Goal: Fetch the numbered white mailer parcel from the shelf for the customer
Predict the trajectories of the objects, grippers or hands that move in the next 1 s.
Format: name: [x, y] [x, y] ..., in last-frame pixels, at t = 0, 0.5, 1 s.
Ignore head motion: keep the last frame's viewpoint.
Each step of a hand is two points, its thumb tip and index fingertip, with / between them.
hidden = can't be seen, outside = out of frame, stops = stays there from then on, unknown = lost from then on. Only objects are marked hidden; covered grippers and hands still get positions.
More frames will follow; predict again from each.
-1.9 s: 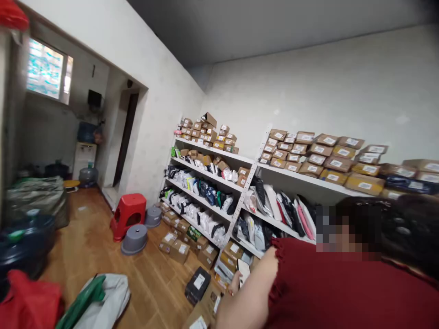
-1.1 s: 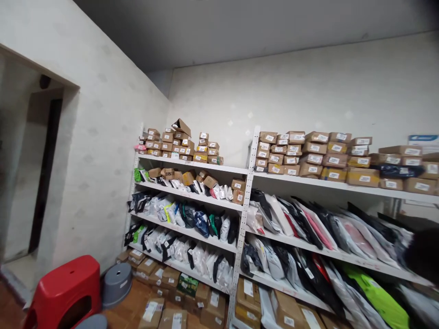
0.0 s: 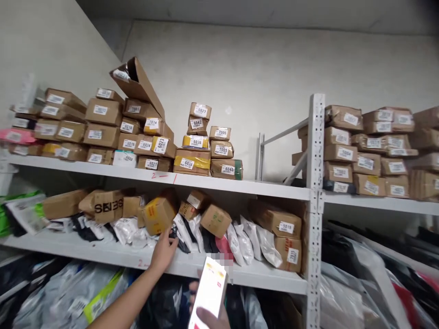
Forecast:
smartphone: [209, 294] [188, 226] [193, 234]
left hand: [175, 234]/[174, 226] [182, 222]/[180, 225] [185, 221]/[182, 228]
right hand: [203, 306]/[203, 273] [183, 237]/[184, 224] [187, 237]/[192, 227]

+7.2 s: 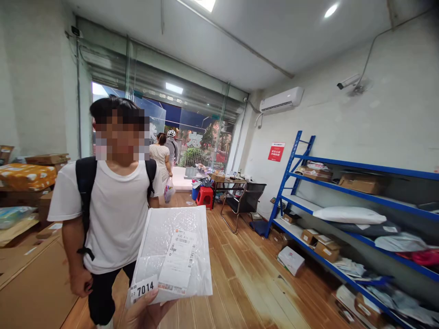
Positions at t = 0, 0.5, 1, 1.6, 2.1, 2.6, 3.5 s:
white bubble mailer labeled 7014: [174, 253] [179, 252] [179, 255] [181, 260] [184, 264] [181, 266] [179, 265]
left hand: [167, 290]/[153, 259] [172, 286]/[162, 257] [173, 292]/[167, 265] [171, 300]/[173, 278] [171, 308]/[176, 300] [168, 308]/[172, 294] [171, 313]/[168, 282]

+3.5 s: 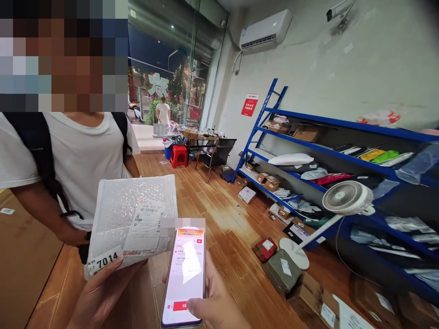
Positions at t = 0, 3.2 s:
white bubble mailer labeled 7014: [134, 220] [132, 206]
left hand: [128, 258]/[127, 235] [132, 240]/[138, 227]
right hand: [187, 315]/[189, 248] [200, 248]/[188, 256]

